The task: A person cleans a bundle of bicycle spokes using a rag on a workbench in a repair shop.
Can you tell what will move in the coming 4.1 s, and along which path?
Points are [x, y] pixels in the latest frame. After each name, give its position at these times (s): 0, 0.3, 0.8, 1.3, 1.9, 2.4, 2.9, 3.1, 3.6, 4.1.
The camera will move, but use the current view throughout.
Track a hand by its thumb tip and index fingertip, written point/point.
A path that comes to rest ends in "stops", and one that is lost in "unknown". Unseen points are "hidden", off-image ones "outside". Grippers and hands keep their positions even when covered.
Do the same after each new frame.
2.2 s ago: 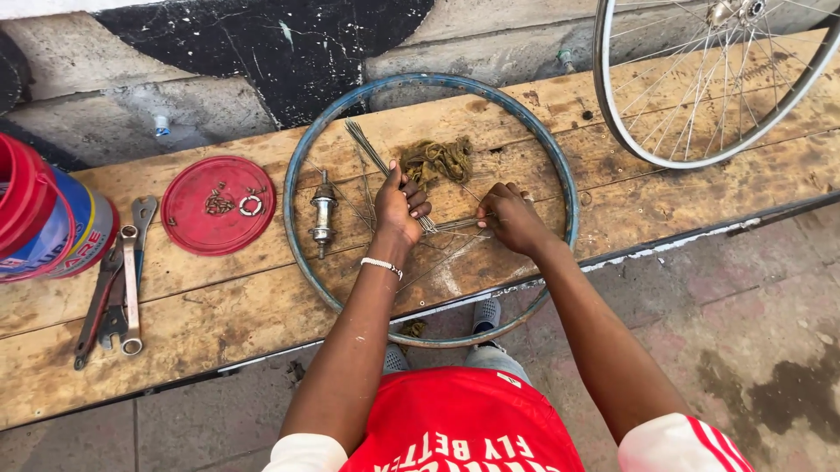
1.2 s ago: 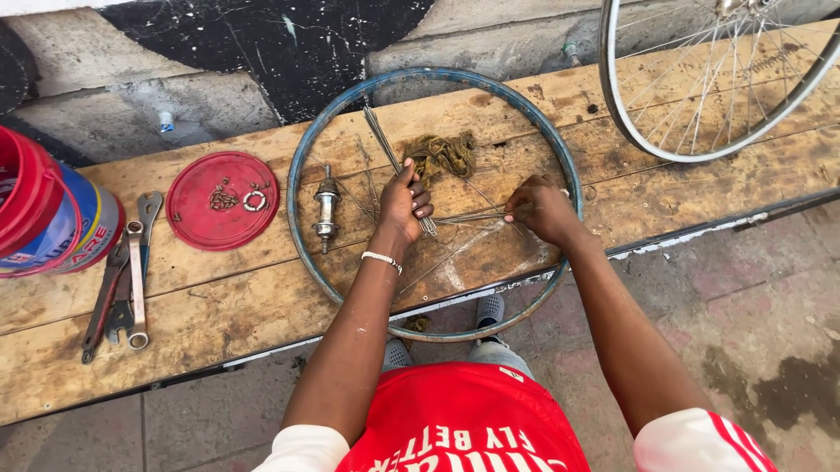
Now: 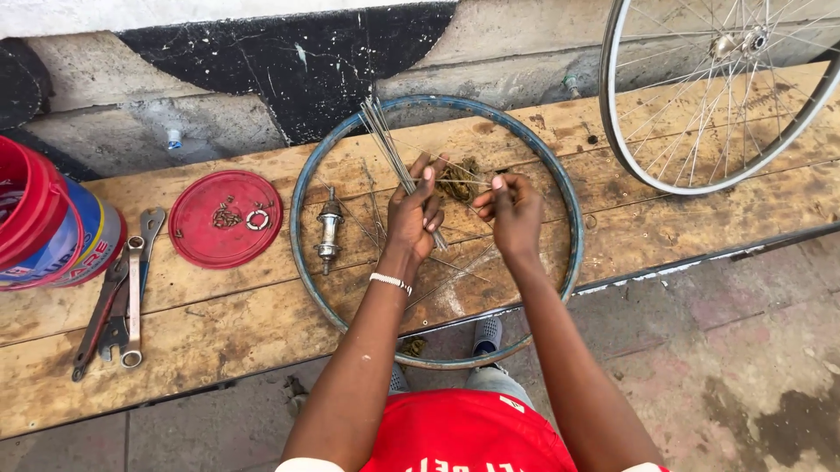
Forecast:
bundle of metal spokes: [406, 176] [393, 168] [379, 161] [386, 156] [402, 184] [388, 177] [404, 178] [399, 180] [411, 195] [383, 195]
olive-brown rag: [457, 180] [457, 180] [457, 180] [457, 180] [457, 180] [428, 180] [423, 172] [418, 169] [434, 163] [473, 132]
single metal spoke: [454, 181] [426, 182] [414, 171] [416, 179] [426, 196] [415, 147] [427, 154] [432, 157] [448, 182] [439, 184]
left hand: [429, 174]/[428, 157] [416, 157]/[422, 157] [403, 157]/[403, 159] [413, 166]/[420, 159] [430, 197]/[432, 187] [412, 192]/[418, 188] [422, 197]/[418, 186] [419, 194]/[414, 185] [432, 208]/[433, 198] [405, 210]/[410, 201]
right hand: [502, 182]/[495, 181] [480, 198]/[467, 201] [463, 214]/[454, 220] [452, 222]/[441, 230] [453, 201]/[443, 213] [449, 175]/[449, 175] [437, 180]/[431, 190] [429, 174]/[427, 185] [459, 152]/[466, 160] [501, 123]/[500, 130]

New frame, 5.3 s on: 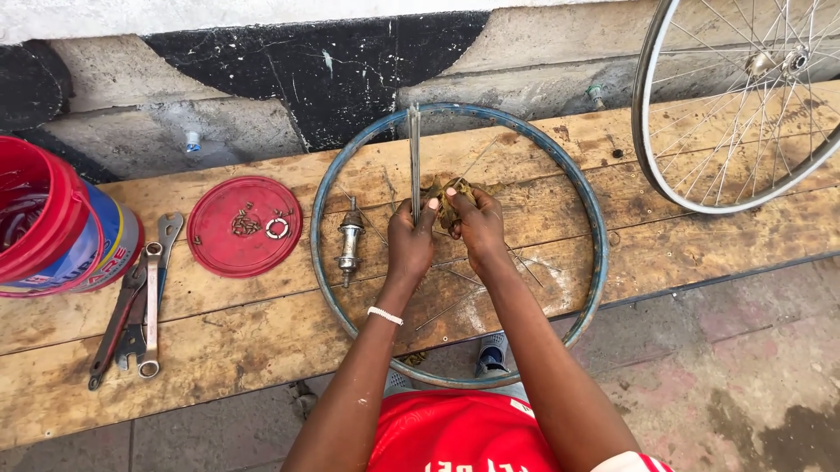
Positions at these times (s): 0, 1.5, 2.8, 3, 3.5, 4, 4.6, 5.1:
bundle of metal spokes: [416, 197] [424, 214] [441, 224] [439, 228] [415, 233] [427, 231] [426, 226] [427, 224]
olive-brown rag: [451, 201] [454, 209] [459, 207] [459, 204] [469, 198] [459, 208] [464, 208] [466, 216]
single metal spoke: [470, 169] [468, 190] [470, 211] [468, 211] [469, 221] [459, 203] [462, 189] [470, 203]
left hand: [434, 202]/[441, 210] [440, 225]/[445, 231] [455, 242]/[454, 243] [455, 248]/[452, 250] [430, 240]/[430, 243] [439, 240]/[444, 239] [441, 236]/[444, 233] [444, 235]/[445, 233]
right hand: [451, 191]/[449, 196] [452, 217]/[455, 214] [480, 191]/[479, 198] [482, 179]/[480, 189] [524, 161]/[513, 173] [465, 179]/[466, 188] [481, 173]/[469, 180] [482, 187]/[470, 198]

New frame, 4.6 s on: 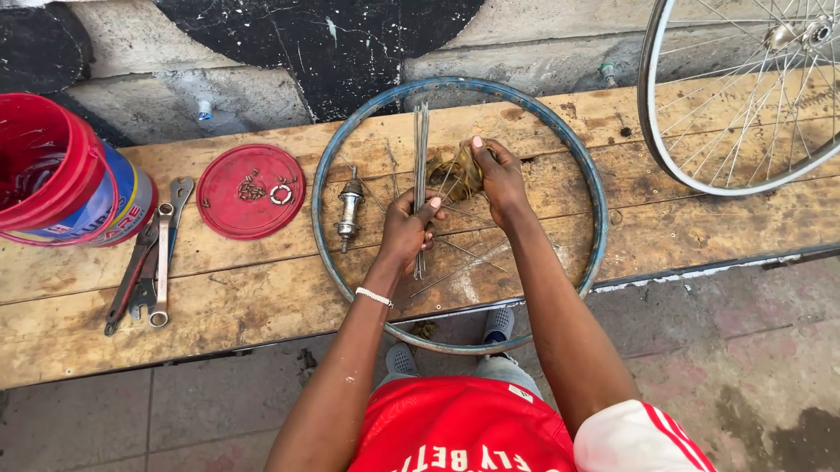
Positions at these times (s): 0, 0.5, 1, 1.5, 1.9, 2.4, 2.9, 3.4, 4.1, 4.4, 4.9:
bundle of metal spokes: [420, 191] [421, 189] [424, 197] [425, 202] [416, 195] [417, 204] [420, 190] [422, 184] [426, 178] [417, 170] [417, 181]
olive-brown rag: [457, 173] [459, 182] [457, 190] [457, 191] [453, 192] [453, 193] [455, 192] [459, 189] stops
single metal spoke: [457, 155] [465, 170] [464, 168] [471, 164] [460, 159] [459, 168] [455, 166] [463, 165] [465, 164] [461, 156] [460, 158]
left hand: [435, 201]/[438, 199] [438, 201]/[439, 199] [435, 206]/[439, 209] [430, 213]/[438, 214] [426, 206]/[431, 209] [430, 214]/[433, 215] [432, 203]/[438, 196] [440, 199]/[435, 193] [441, 198]/[440, 194] [434, 192]/[432, 189] [432, 194]/[432, 192]
right hand: [476, 139]/[464, 146] [477, 154]/[465, 166] [479, 162]/[470, 173] [485, 161]/[474, 175] [466, 161]/[454, 164] [466, 154]/[456, 159] [459, 152]/[453, 159] [472, 144]/[461, 154] stops

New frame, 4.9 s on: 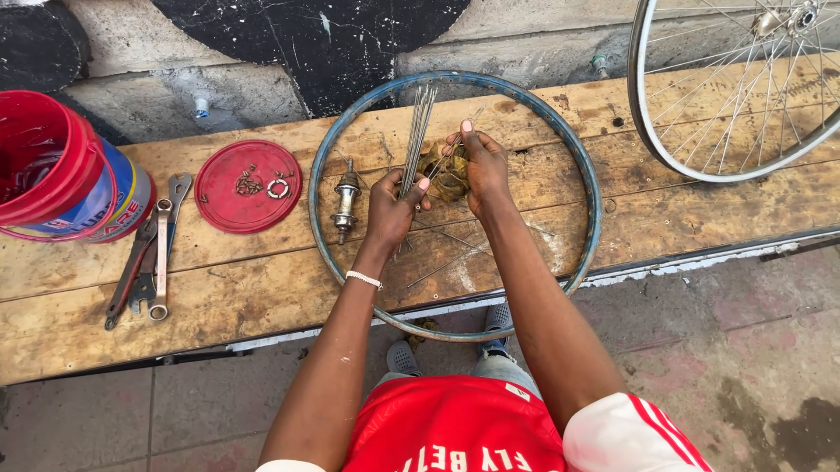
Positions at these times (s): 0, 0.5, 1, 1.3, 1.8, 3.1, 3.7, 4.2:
bundle of metal spokes: [411, 168] [423, 173] [427, 182] [431, 184] [433, 187] [437, 143] outside outside
olive-brown rag: [448, 172] [445, 178] [445, 173] [449, 172] [449, 173] [454, 161] outside outside
left hand: [426, 181]/[425, 179] [417, 169]/[432, 174] [425, 181]/[439, 182] [440, 183]/[445, 183] [438, 182]/[444, 203] [437, 130]/[449, 161] outside outside
right hand: [468, 125]/[452, 139] [443, 135]/[438, 146] [463, 131]/[470, 105] [464, 129]/[476, 102] [459, 121]/[456, 108] [458, 111]/[458, 104] outside outside

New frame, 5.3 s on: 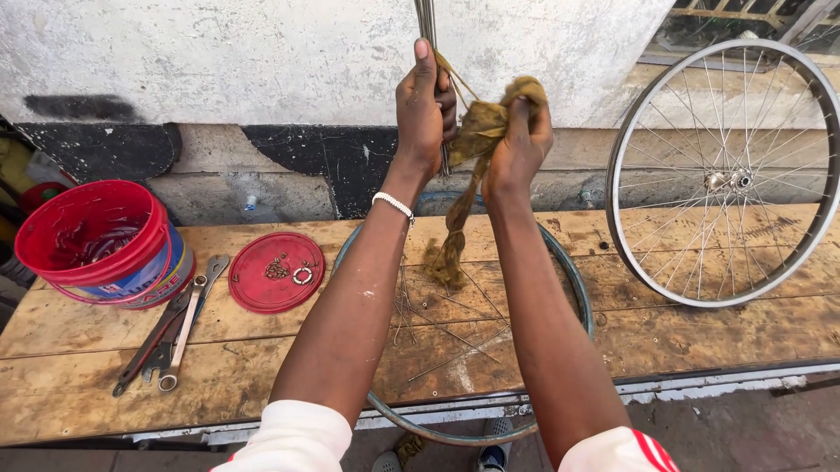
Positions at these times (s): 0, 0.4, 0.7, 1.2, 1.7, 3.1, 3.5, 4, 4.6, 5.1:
bundle of metal spokes: [429, 52] [424, 101] [412, 174] [385, 229] [416, 285] [423, 298] [444, 262] [429, 243] [417, 233] [412, 242]
olive-brown rag: [482, 142] [493, 208] [448, 261] [471, 279] [488, 276] stops
single metal spoke: hidden hidden hidden hidden hidden [526, 258] [482, 231] [459, 248] [463, 244] [471, 244]
left hand: [423, 50]/[443, 90] [427, 98]/[439, 133] [408, 166]/[428, 189] [392, 220]/[404, 242] [429, 278]/[430, 292] [439, 286]/[443, 300] [460, 261]/[466, 267] [449, 240]/[456, 236] [428, 230]/[441, 232] [424, 232]/[437, 234]
right hand: [519, 93]/[518, 91] [526, 157]/[507, 163] [465, 232]/[450, 240] [519, 249]/[518, 248] [502, 276]/[505, 272] [568, 266]/[561, 262] [510, 267]/[509, 259] [495, 260]/[492, 265] [452, 280]/[444, 282] [452, 275]/[442, 280]

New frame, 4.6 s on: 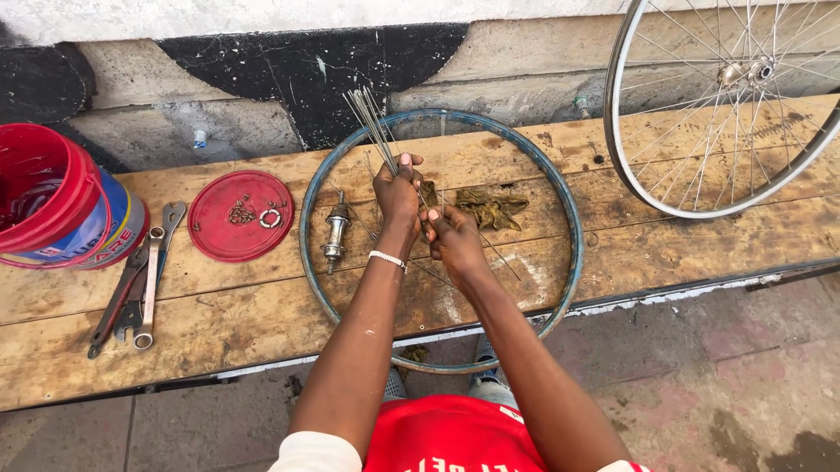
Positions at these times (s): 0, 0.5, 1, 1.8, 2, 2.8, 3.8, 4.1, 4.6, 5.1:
bundle of metal spokes: [391, 161] [386, 172] [379, 171] [409, 188] [412, 180] [427, 178] [444, 187] stops
single metal spoke: [442, 170] [451, 170] [458, 164] [464, 182] [467, 176] [460, 187] [503, 135] [468, 183] [506, 183] [468, 185]
left hand: [403, 157]/[418, 158] [399, 160]/[413, 161] [393, 158]/[404, 159] [434, 178]/[426, 188] [439, 161]/[435, 175] [446, 183]/[449, 173] [450, 192]/[456, 190] [452, 193]/[456, 193] [452, 196]/[457, 195] [452, 195]/[453, 189]
right hand: [433, 213]/[425, 216] [432, 208]/[421, 214] [458, 196]/[445, 204] [456, 187]/[450, 173] [461, 174]/[453, 164] [477, 187]/[477, 188] [469, 183]/[475, 183] [475, 185]/[479, 189] [474, 201]/[476, 204] [474, 178]/[477, 180]

